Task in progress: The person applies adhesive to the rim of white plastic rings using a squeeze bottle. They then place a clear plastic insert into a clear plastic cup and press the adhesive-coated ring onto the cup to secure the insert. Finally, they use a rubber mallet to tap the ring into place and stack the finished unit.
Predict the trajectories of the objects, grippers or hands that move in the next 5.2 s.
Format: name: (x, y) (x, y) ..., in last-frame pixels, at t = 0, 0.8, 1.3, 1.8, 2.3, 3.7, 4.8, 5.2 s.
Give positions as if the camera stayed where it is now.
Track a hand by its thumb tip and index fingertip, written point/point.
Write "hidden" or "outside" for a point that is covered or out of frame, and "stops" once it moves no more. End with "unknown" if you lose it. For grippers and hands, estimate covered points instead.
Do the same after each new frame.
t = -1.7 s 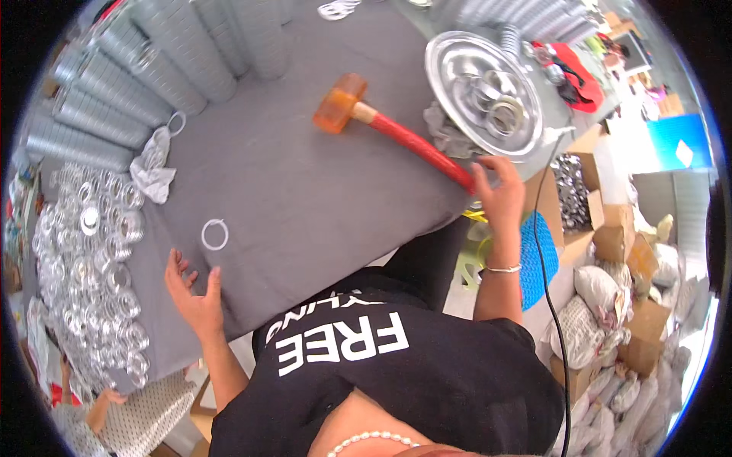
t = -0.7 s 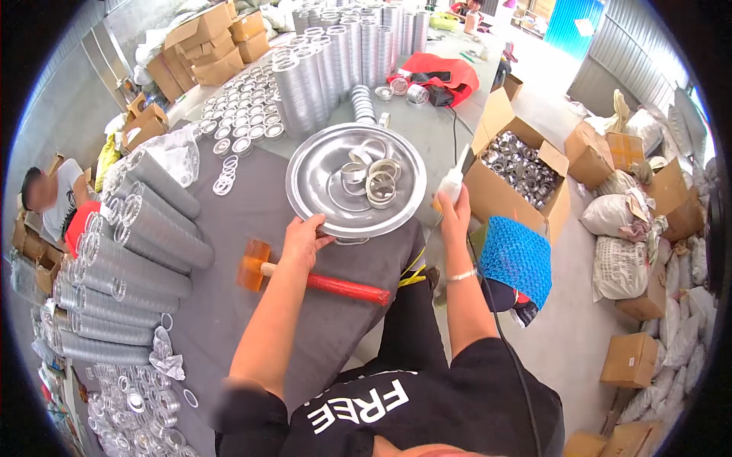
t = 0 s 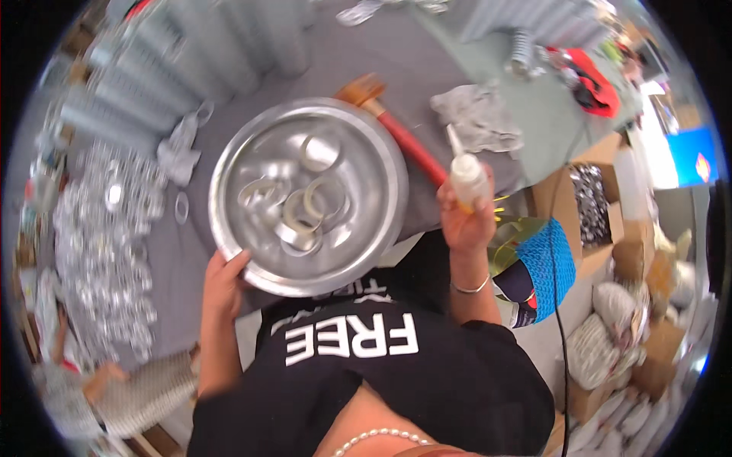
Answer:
stainless steel bowl: (308, 197) (345, 196) stops
glue squeeze bottle: (468, 178) (472, 165) (468, 195) (456, 210) (404, 280) (436, 216) (485, 191) (484, 190)
white plastic ring: hidden hidden (234, 232) (228, 237) (327, 246) (358, 286) (211, 221) (211, 221)
left hand: (245, 254)/(247, 241) (370, 232)/(363, 178) (247, 241)/(216, 215) (239, 253)/(220, 212) (286, 225)/(343, 234) (355, 291)/(357, 274) (337, 238)/(363, 220) (320, 231)/(347, 219)
right hand: (486, 202)/(477, 163) (499, 185)/(477, 157) (489, 215)/(471, 164) (456, 231)/(471, 168) (414, 328)/(437, 237) (460, 194)/(431, 190) (528, 186)/(479, 170) (532, 187)/(478, 165)

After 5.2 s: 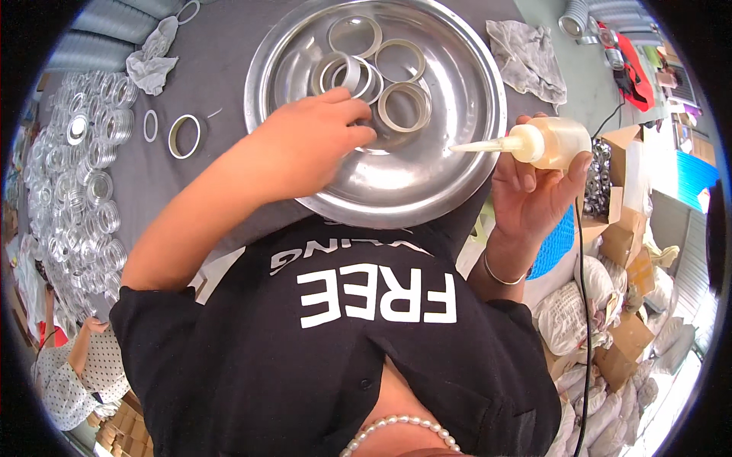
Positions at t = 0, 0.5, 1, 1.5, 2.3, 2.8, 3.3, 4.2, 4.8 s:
glue squeeze bottle: (549, 143) (558, 164) (479, 250) (505, 241) (537, 129) (542, 135) (486, 249) (526, 186) (544, 138)
white plastic ring: (357, 126) (371, 131) (353, 174) (376, 190) (225, 184) (211, 180) (200, 176) stops
white plastic ring: (335, 74) (335, 74) (335, 74) (335, 74) (335, 74) (338, 67) (342, 169) (395, 228) (194, 76)
left hand: (328, 149)/(366, 137) (346, 150)/(379, 99) (300, 128)/(365, 163) (374, 242)/(373, 132) (251, 218)/(220, 151) (319, 86)/(365, 50) (294, 126)/(365, 154) (386, 227)/(406, 195) (221, 87)/(195, 49)
right hand: (595, 159)/(545, 113) (602, 201)/(561, 128) (441, 313)/(523, 216) (466, 288)/(530, 188) (573, 134)/(528, 103) (588, 148)/(537, 107) (449, 316)/(540, 215) (551, 191)/(528, 139) (575, 137)/(537, 116)

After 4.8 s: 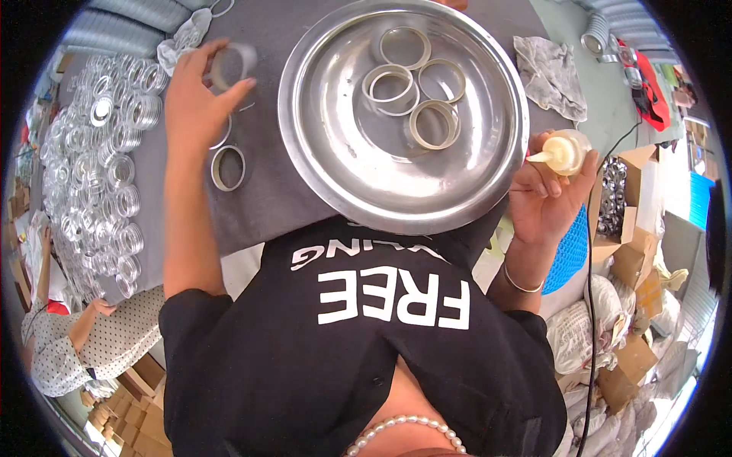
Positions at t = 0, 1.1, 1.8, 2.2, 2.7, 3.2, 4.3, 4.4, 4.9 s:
glue squeeze bottle: (564, 153) (504, 248) (556, 198) (517, 148) (565, 153) (563, 158) (511, 260) (503, 260) (534, 257)
white plastic ring: (232, 67) (224, 84) stops
white plastic ring: (388, 86) (393, 172) (434, 209) (431, 215) (318, 104) (249, 50) stops
white plastic ring: (404, 48) (404, 48) (404, 48) (404, 48) (404, 48) (401, 127) (400, 169) (400, 177) (426, 197)
left hand: (255, 82)/(231, 43) (357, 134)/(403, 159) (401, 217)/(446, 195) (398, 211)/(425, 171) (298, 31)/outside (386, 158)/(391, 97) (348, 125)/(406, 163) (352, 133)/(406, 171) (408, 242)/(426, 149)
right hand: (593, 153)/(558, 131) (455, 307)/(545, 221) (580, 206)/(554, 155) (558, 133)/(509, 128) (599, 158)/(557, 129) (599, 167)/(553, 128) (459, 316)/(560, 234) (451, 312)/(549, 237) (494, 292)/(569, 216)

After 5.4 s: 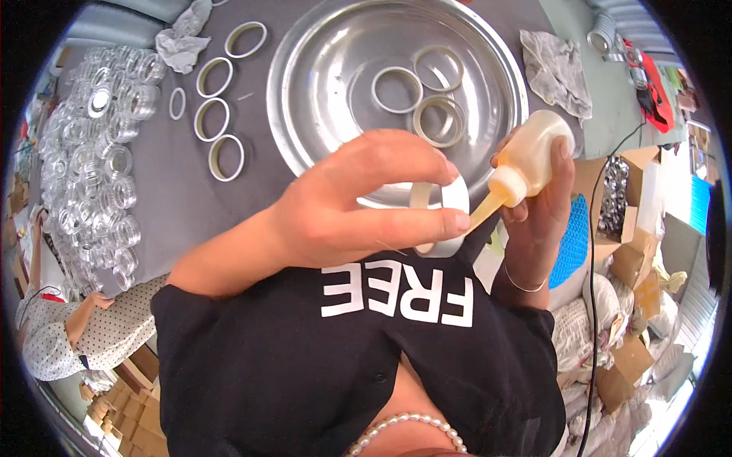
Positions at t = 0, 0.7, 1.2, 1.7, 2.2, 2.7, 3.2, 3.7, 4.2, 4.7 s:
glue squeeze bottle: (532, 158) (576, 155) (551, 238) (542, 239) (546, 158) (577, 141) (587, 161) (569, 143) (538, 245) (511, 247)
white plastic ring: (440, 215) (302, 52) (254, 11) stops
white plastic ring: (397, 90) (392, 92) (404, 144) (422, 157) (448, 200) (164, 162) (173, 156) stops
white plastic ring: (438, 121) (438, 121) (438, 121) (438, 121) (438, 121) (438, 121) (459, 118) (366, 107) (400, 142) (405, 160)
left hand: (416, 219)/(449, 210) (381, 99)/(397, 50) (383, 108)/(414, 131) (417, 207)/(431, 104) (416, 202)/(460, 191) (175, 163)/(149, 141) (428, 118)/(477, 108) (348, 108)/(367, 68) (363, 114)/(401, 128) (393, 189)/(401, 116)
right hand: (567, 143)/(517, 128) (610, 164)/(576, 134) (511, 302)/(595, 202) (502, 271)/(579, 195) (580, 146)/(532, 128) (609, 149)/(578, 119) (618, 177)/(586, 136) (605, 157)/(561, 115) (502, 310)/(583, 205) (462, 291)/(552, 214)

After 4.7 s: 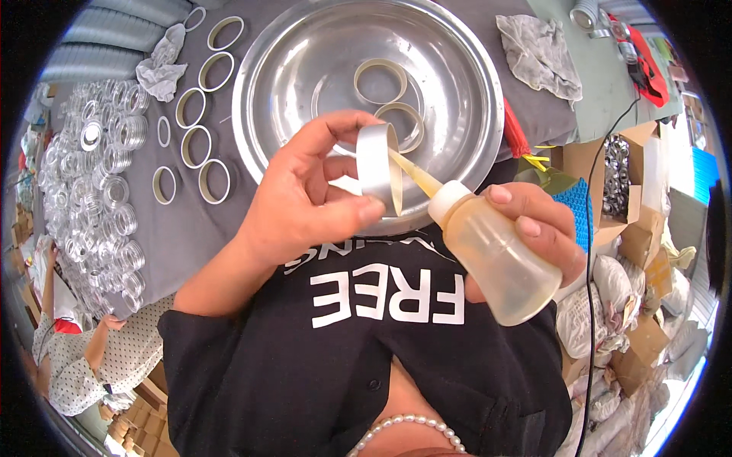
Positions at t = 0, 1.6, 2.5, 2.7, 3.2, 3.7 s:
glue squeeze bottle: (495, 252) (572, 146) (523, 257) (478, 263) (509, 252) (502, 145)
white plastic ring: (380, 170) (171, 209) stops
white plastic ring: (399, 127) hidden (355, 165) (358, 182) (383, 201) (417, 234)
left hand: (369, 202)/(375, 124) (385, 143)/(427, 126) (329, 109)/(374, 141) (315, 115)/(382, 166) (402, 273)/(397, 149) (415, 251)/(433, 233)
right hand: (450, 299)/(535, 216) (609, 155)/(564, 117) (485, 321)/(568, 217) (432, 315)/(523, 236) (469, 297)/(540, 204) (538, 116)/(476, 124)

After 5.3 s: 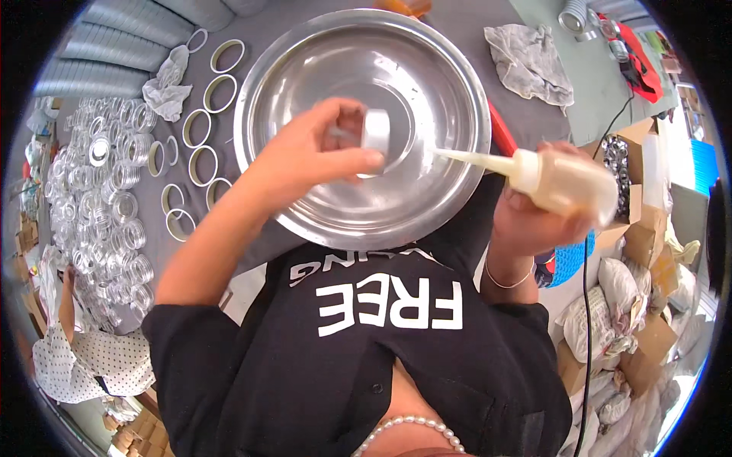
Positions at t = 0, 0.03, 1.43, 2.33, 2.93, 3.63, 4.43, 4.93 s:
stainless steel bowl: (363, 129) (363, 129) (363, 129) (363, 129) (359, 109) (527, 23) (489, 23) (489, 23)
glue squeeze bottle: (563, 184) (559, 200) (484, 169) (598, 89) (613, 95) hidden hidden hidden
white plastic ring: (373, 142) (368, 149) (416, 241) (234, 175) (214, 161) (323, 175) (362, 119) (353, 133)
clear plastic cup: hidden hidden hidden hidden hidden (143, 272) (143, 272) (175, 215)
clear plastic cup: hidden hidden hidden hidden hidden (143, 298) (143, 298) (176, 250)
clear plastic cup: hidden hidden hidden hidden hidden (128, 331) (139, 305) (159, 274)
left hand: (358, 149)/(368, 111) (361, 147)/(369, 122) (399, 260)/(418, 239) (226, 198)/(219, 151) (198, 190)/(202, 132) (344, 201)/(314, 145) (126, 302)/(128, 296) (184, 249)/(155, 247)
right hand: (598, 224)/(566, 142) (590, 247)/(571, 151) (530, 134)/(473, 131) (571, 79)/(594, 87) (428, 155)/(418, 142) (558, 103)/(547, 96) (389, 120)/(353, 96) (376, 137)/(343, 106)

